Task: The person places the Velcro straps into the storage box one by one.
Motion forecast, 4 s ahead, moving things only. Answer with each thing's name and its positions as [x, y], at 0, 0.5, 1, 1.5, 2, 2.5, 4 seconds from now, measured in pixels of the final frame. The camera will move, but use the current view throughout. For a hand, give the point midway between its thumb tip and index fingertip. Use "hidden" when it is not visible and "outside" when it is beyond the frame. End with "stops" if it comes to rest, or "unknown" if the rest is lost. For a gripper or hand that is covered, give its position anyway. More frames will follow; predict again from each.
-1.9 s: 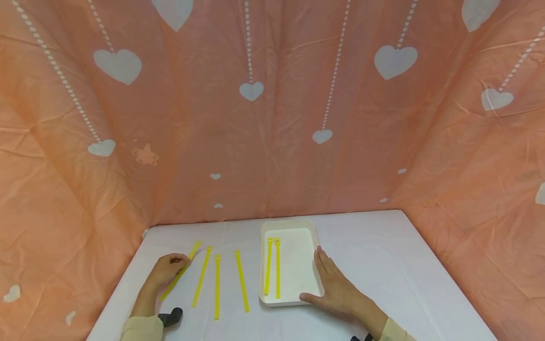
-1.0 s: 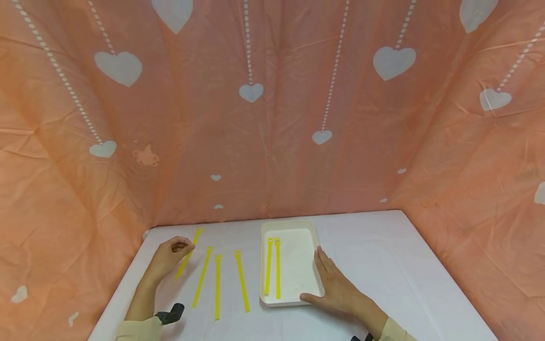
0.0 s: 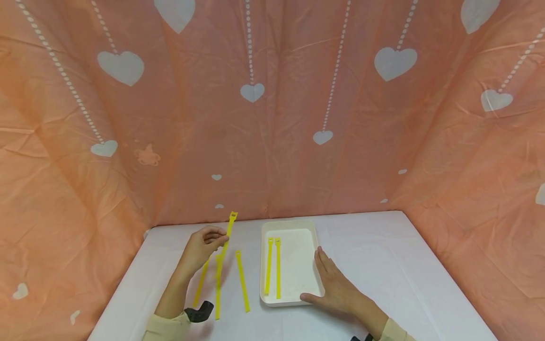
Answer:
yellow Velcro strap: [224, 250] [248, 250] [269, 250] [286, 252] [296, 253] [302, 255] [312, 260]
left hand: [224, 235] [246, 236] [267, 236] [283, 240] [292, 242] [297, 245] [306, 251]

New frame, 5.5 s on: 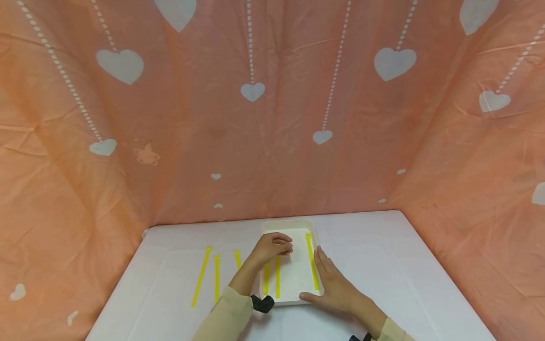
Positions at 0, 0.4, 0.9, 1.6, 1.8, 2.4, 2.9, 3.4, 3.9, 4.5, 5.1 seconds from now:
yellow Velcro strap: [201, 277] [201, 277] [201, 277] [201, 277] [201, 277] [201, 277] [201, 277] [201, 276] [201, 276] [202, 270] [212, 260]
left hand: [288, 245] [271, 246] [244, 249] [207, 257] [203, 260] [201, 266] [200, 267] [200, 266] [200, 267] [198, 263] [208, 251]

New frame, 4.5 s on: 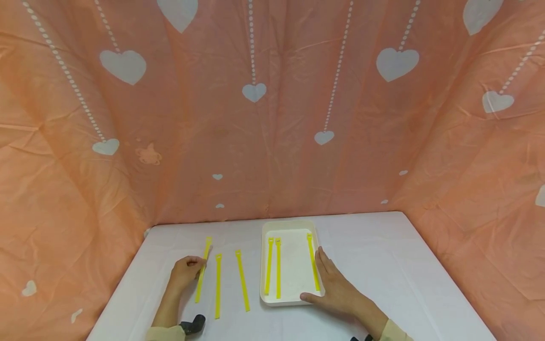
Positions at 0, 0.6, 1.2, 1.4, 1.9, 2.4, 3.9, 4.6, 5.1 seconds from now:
yellow Velcro strap: [203, 270] [213, 260] [234, 251] [241, 250] [260, 251] [280, 250] [304, 258] stops
left hand: [199, 262] [209, 251] [229, 245] [235, 243] [254, 244] [274, 244] [299, 251] stops

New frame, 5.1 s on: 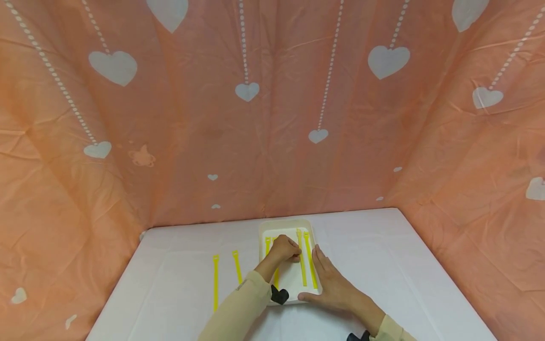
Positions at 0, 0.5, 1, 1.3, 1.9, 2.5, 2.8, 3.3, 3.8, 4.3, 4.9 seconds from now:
left hand: [297, 253] [296, 254] [296, 255] [296, 253] [289, 244] [259, 244] [240, 250] [218, 259] [211, 268] [211, 274] [211, 274]

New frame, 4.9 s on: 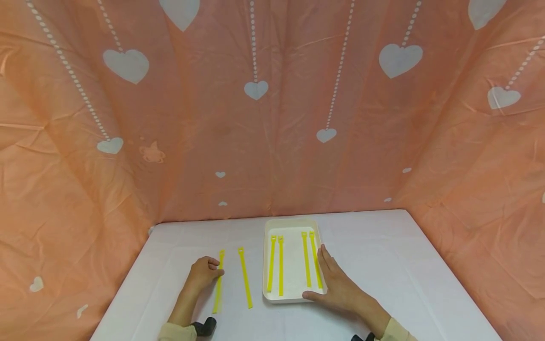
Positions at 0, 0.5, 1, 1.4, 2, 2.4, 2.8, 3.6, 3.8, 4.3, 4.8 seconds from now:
yellow Velcro strap: [219, 281] [215, 280] [215, 278] [215, 277] [222, 272] [232, 266] [244, 260] [274, 257] [282, 255] [293, 252] [298, 253]
left hand: [217, 270] [215, 270] [215, 268] [215, 267] [220, 264] [227, 258] [237, 251] [266, 244] [273, 243] [287, 240] [292, 242]

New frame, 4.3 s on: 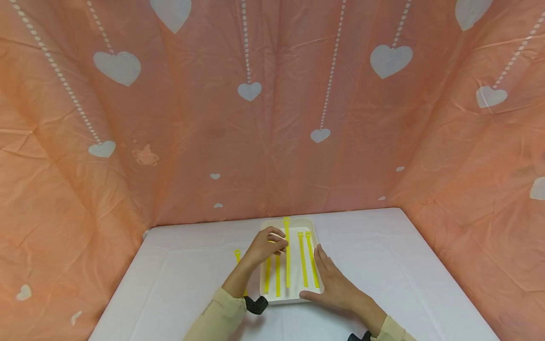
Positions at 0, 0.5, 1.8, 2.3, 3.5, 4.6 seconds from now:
yellow Velcro strap: [288, 253] [293, 254] [296, 258] stops
left hand: [283, 241] [288, 243] [289, 248] [290, 251] [291, 252] [282, 245]

